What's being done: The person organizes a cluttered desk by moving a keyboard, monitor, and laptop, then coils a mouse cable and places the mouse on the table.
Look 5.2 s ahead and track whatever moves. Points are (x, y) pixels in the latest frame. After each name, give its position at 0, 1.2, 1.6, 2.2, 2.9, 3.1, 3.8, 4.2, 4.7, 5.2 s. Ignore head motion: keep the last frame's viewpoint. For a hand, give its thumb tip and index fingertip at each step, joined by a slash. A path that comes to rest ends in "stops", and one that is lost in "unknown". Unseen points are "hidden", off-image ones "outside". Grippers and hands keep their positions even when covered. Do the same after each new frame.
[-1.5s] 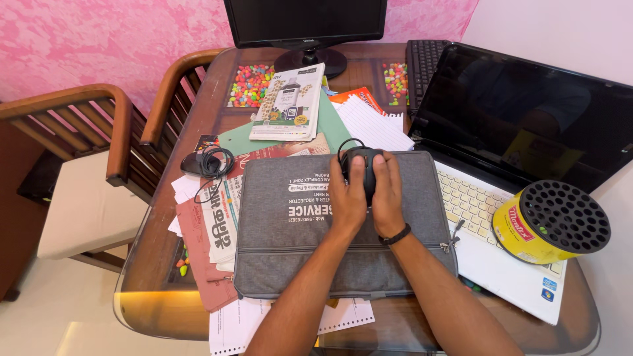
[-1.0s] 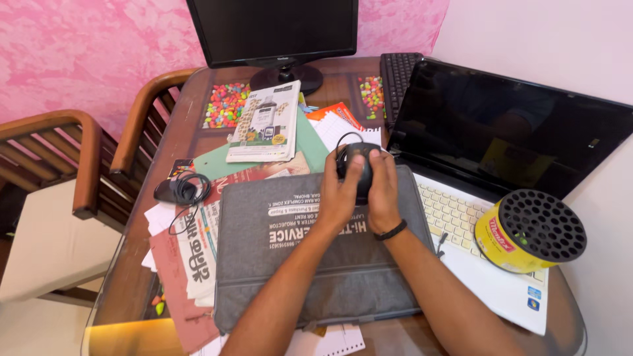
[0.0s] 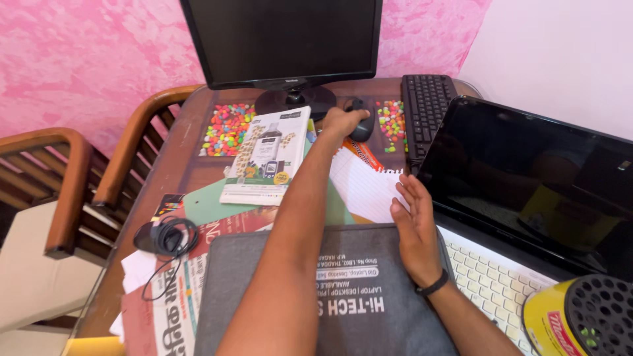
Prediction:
black mouse with wrapped cable: (360, 122) (364, 108) (355, 112) stops
black Logitech mouse with coiled cable: (155, 238) (155, 238) (155, 238) (162, 243) (276, 308) (328, 328) (324, 332) (330, 340) (333, 348) outside
left hand: (368, 112)/(352, 119) (372, 92)/(352, 93) (216, 198)/(201, 191) (179, 234)/(167, 220) (298, 254)/(291, 235) (359, 276)/(350, 257) (350, 285)/(349, 268) (354, 292)/(353, 284) (358, 300)/(356, 294) (355, 314)/(355, 302)
right hand: (397, 206)/(410, 178) (396, 211)/(406, 190) (374, 239)/(385, 211) (349, 302)/(354, 275) (362, 314)/(358, 282) (378, 300)/(373, 273) (389, 294)/(392, 271) (393, 293)/(406, 295) (383, 313)/(388, 299) (380, 326)/(387, 313)

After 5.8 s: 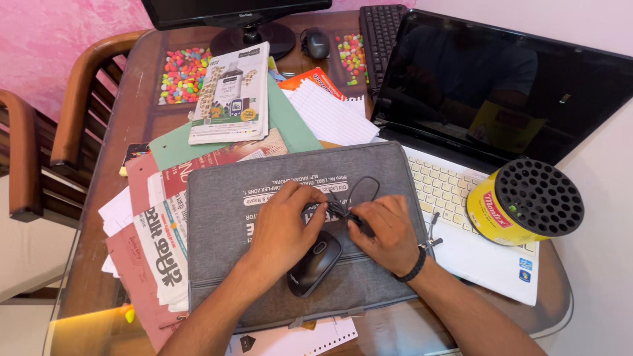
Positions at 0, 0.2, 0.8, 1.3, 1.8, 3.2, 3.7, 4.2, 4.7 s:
black Logitech mouse with coiled cable: (314, 264) (315, 268) (318, 276) (344, 268) (338, 264) (359, 265) stops
left hand: (325, 208)/(323, 201) (330, 213)/(324, 206) (334, 214)/(323, 206) (367, 203)/(355, 198) (371, 200)/(362, 194) (380, 50)/(386, 46) (379, 52)/(390, 50) (379, 53)/(388, 52) (362, 35)/(377, 49)
right hand: (348, 223)/(354, 211) (350, 228)/(355, 216) (392, 245)/(376, 208) (407, 230)/(401, 213) (400, 229)/(396, 222) stops

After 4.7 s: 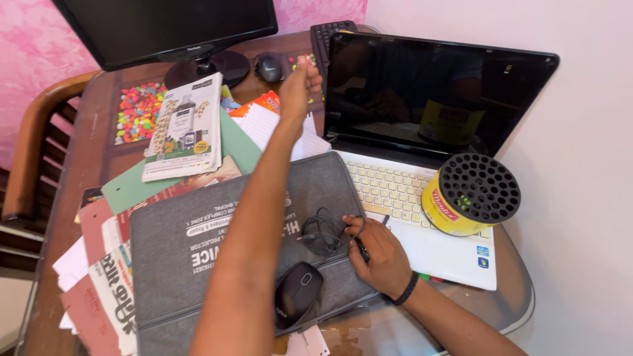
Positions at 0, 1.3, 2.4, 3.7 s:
black Logitech mouse with coiled cable: (297, 294) (287, 288) (273, 278) (253, 244)
gray laptop sleeve with white lettering: (249, 255) (248, 255) (232, 252) (236, 248)
left hand: (301, 60)/(319, 71) (308, 289)/(301, 263) (292, 279)/(285, 256) (274, 247)/(281, 215)
right hand: (354, 243)/(350, 232) (353, 251)/(343, 240) (326, 244)/(322, 236) (311, 232)/(309, 207)

